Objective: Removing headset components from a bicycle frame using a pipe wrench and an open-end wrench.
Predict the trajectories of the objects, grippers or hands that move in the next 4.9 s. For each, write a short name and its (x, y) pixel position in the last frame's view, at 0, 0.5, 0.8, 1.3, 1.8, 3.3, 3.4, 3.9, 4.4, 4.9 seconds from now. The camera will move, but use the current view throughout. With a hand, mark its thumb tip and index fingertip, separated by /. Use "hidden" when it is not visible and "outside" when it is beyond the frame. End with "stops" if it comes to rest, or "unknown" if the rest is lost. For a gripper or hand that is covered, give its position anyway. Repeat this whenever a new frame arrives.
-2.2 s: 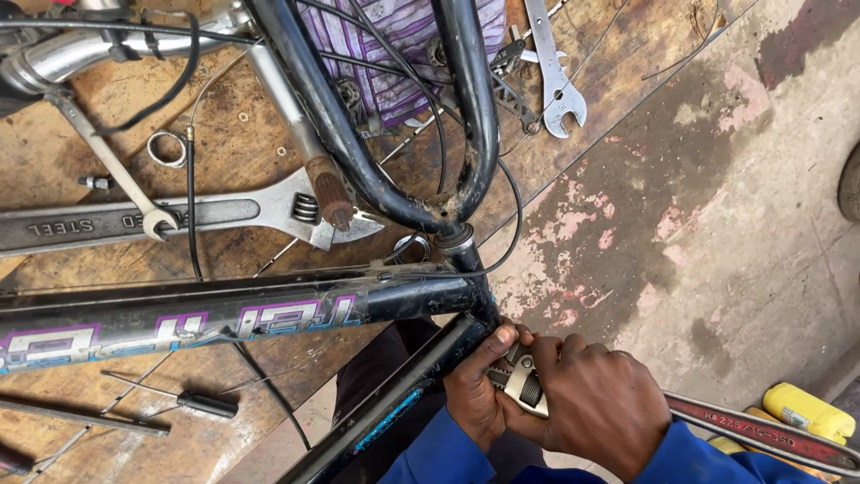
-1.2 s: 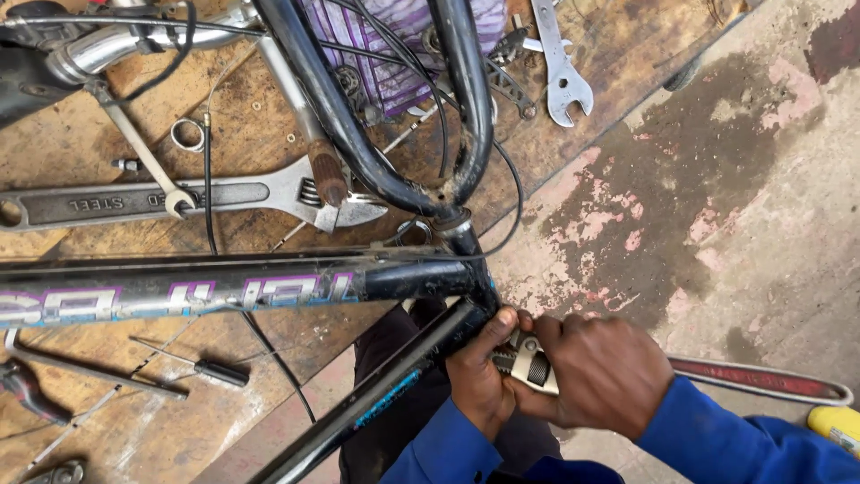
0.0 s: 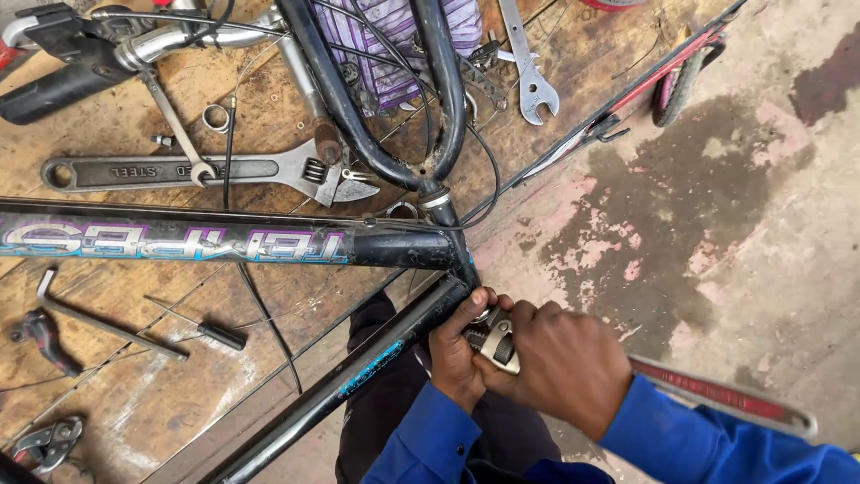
red-handled pipe wrench: (642, 372) (615, 390) (618, 377) (608, 383) (624, 398) (552, 379) (554, 375) (549, 382) (561, 379) (559, 370)
left hand: (483, 293)/(488, 297) (478, 299)/(483, 293) (474, 294)/(483, 293) (476, 295)/(485, 292) (452, 323)/(477, 273) (459, 315)/(481, 301) (463, 311)/(481, 284) (457, 307)/(476, 285) (470, 302)/(479, 285) (473, 302)/(479, 282)
right hand: (466, 365)/(534, 323) (448, 371)/(524, 358) (449, 371)/(525, 334) (444, 344)/(514, 329) (457, 361)/(531, 344) (450, 361)/(510, 312) (455, 362)/(528, 347) (449, 357)/(525, 353) (452, 362)/(526, 347) (464, 354)/(527, 335)

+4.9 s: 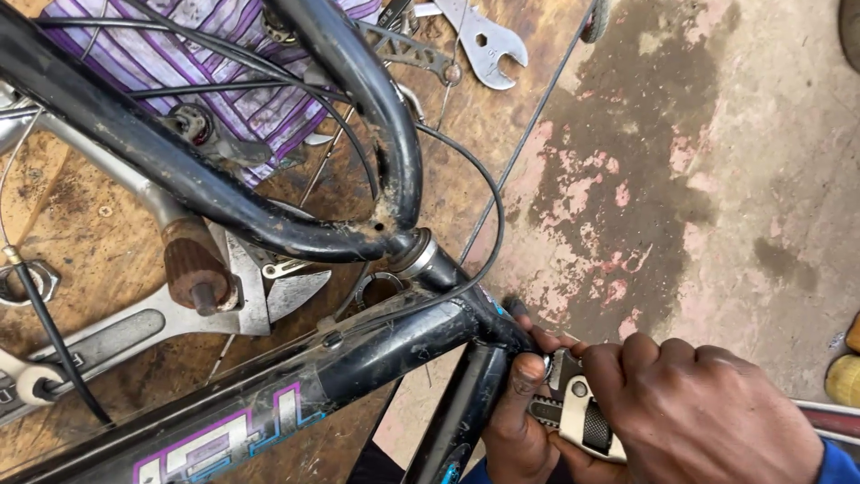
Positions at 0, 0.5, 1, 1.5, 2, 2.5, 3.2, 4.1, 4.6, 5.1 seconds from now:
red-handled pipe wrench: (699, 410) (686, 391) (684, 383) (682, 375) (699, 365) (655, 365) (650, 367) (650, 411) (662, 414) (646, 418)
left hand: (534, 363)/(524, 324) (529, 356)/(520, 309) (524, 358)/(519, 319) (521, 364)/(521, 320) (520, 367)/(523, 328) (512, 373)/(523, 338) (507, 366)/(519, 334) (511, 394)/(538, 342) (530, 407)/(565, 371) (553, 406)/(549, 346)
right hand: (551, 434)/(620, 368) (551, 435)/(625, 365) (551, 435)/(617, 359) (558, 434)/(617, 358) (571, 440)/(621, 353) (646, 344)/(692, 356) (590, 452)/(685, 360) (573, 431)/(648, 362) (649, 371)/(663, 371) (660, 370)/(658, 389)

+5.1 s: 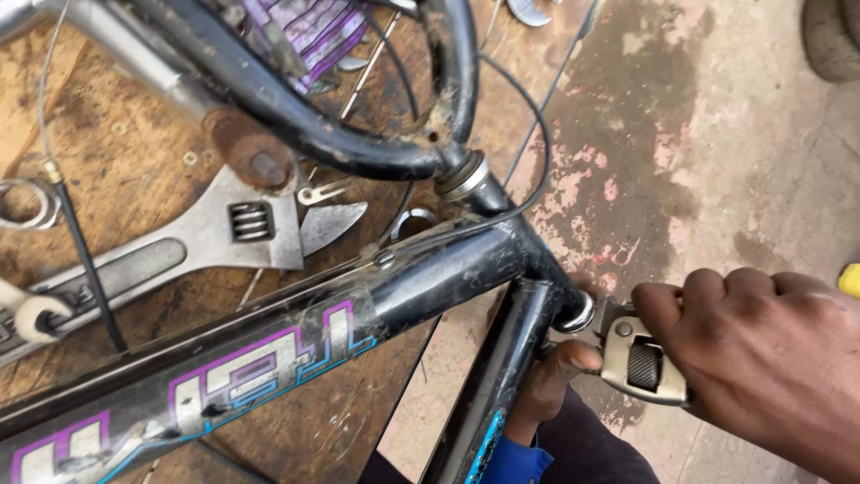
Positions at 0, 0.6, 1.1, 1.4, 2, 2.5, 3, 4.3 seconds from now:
red-handled pipe wrench: (692, 356) (694, 355) (695, 343) (688, 334) (689, 325) (692, 311) (687, 305) (739, 351)
left hand: (605, 340)/(589, 290) (577, 312)/(570, 276) (572, 297)/(572, 273) (570, 297)/(569, 271) (568, 294)/(565, 263) (570, 295)/(570, 262) (564, 292)/(558, 266) (584, 359)/(584, 302)
right hand: (706, 306)/(703, 327) (597, 404)/(685, 326) (652, 370)/(684, 319) (661, 366)/(682, 312) (671, 363)/(675, 302) (666, 352)/(668, 298) (656, 347)/(659, 291) (637, 398)/(646, 338)

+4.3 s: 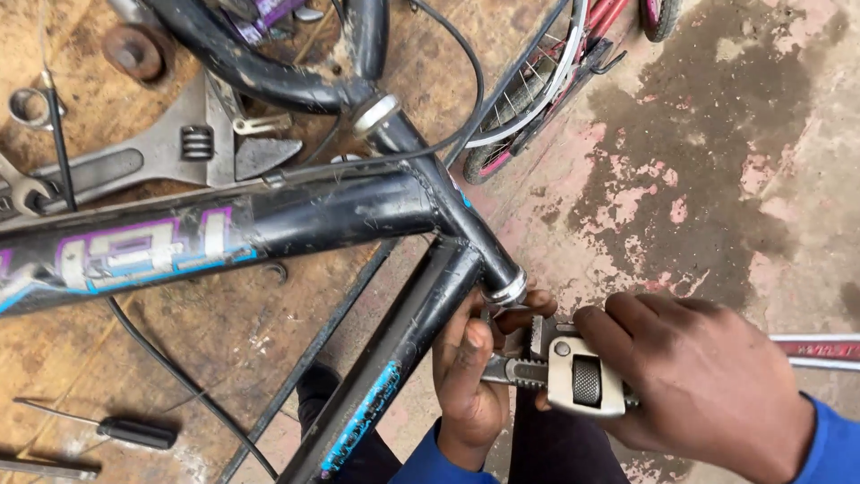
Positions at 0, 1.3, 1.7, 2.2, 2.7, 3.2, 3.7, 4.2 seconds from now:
red-handled pipe wrench: (679, 360) (663, 398) (580, 441) (155, 465) (56, 333) outside outside outside
small black-handled screwdriver: (118, 429) (118, 429) (118, 429) hidden hidden hidden outside outside
left hand: (480, 328)/(515, 281) (502, 339)/(528, 313) outside/(586, 397) outside outside/(41, 467) outside/(95, 479) outside outside
right hand: (574, 400)/(595, 338) (556, 424)/(587, 375) (577, 437)/(573, 442) outside outside outside unknown

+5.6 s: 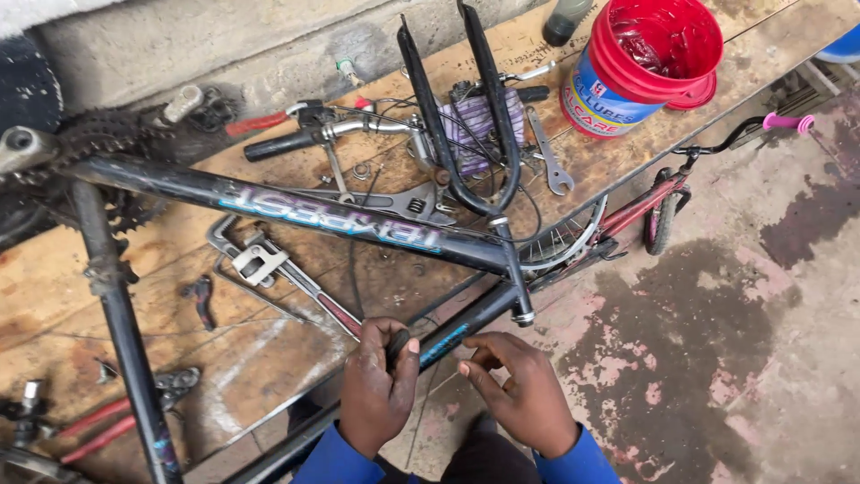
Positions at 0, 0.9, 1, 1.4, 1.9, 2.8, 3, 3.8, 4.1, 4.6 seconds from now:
small black-handled screwdriver: (398, 346) hidden hidden hidden (509, 191) (509, 188) (510, 189) (511, 186) (509, 186) (507, 196)
left hand: (412, 343)/(404, 342) (515, 196)/(497, 169) (511, 201)/(494, 173) (518, 187)/(498, 192) (520, 184)/(498, 199) (518, 181)/(497, 197) (517, 183)/(498, 199) (519, 177)/(497, 194) (516, 179)/(496, 198) (513, 185)/(495, 199)
right hand: (463, 364)/(463, 343) (519, 196)/(515, 198) (520, 190)/(516, 200) (512, 204)/(514, 208) (482, 206)/(475, 195) (490, 223)/(492, 209) (489, 208)/(496, 203) (492, 226)/(500, 236) (505, 221)/(516, 224) (512, 224)/(518, 226)

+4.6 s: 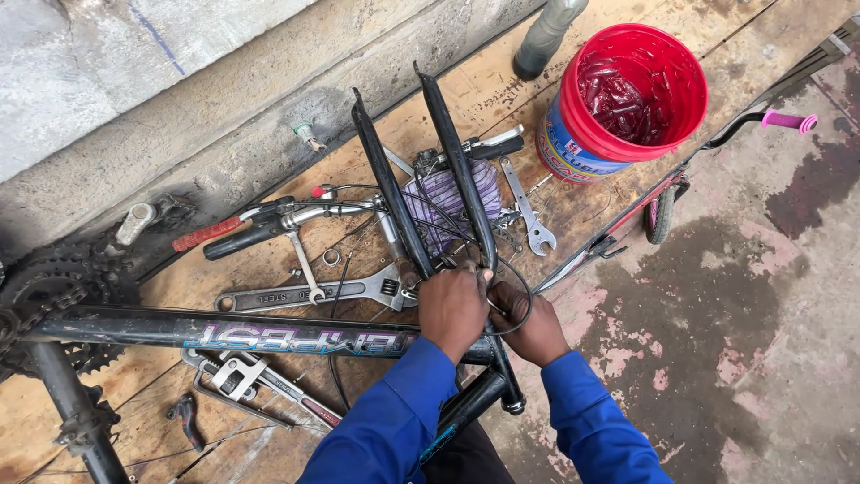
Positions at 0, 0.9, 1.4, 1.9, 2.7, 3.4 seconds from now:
small black-handled screwdriver: (481, 285) (543, 411) outside outside (563, 456) (558, 456)
small silver open-end wrench: hidden (526, 334) (603, 429) outside outside (627, 479)
left hand: (486, 277)/(469, 288) (542, 396)/(528, 386) outside outside (548, 446)/(554, 452) outside/(592, 468)
right hand: (490, 308)/(497, 309) (547, 371)/(527, 369) (599, 461)/(585, 459) outside outside (595, 483)/outside

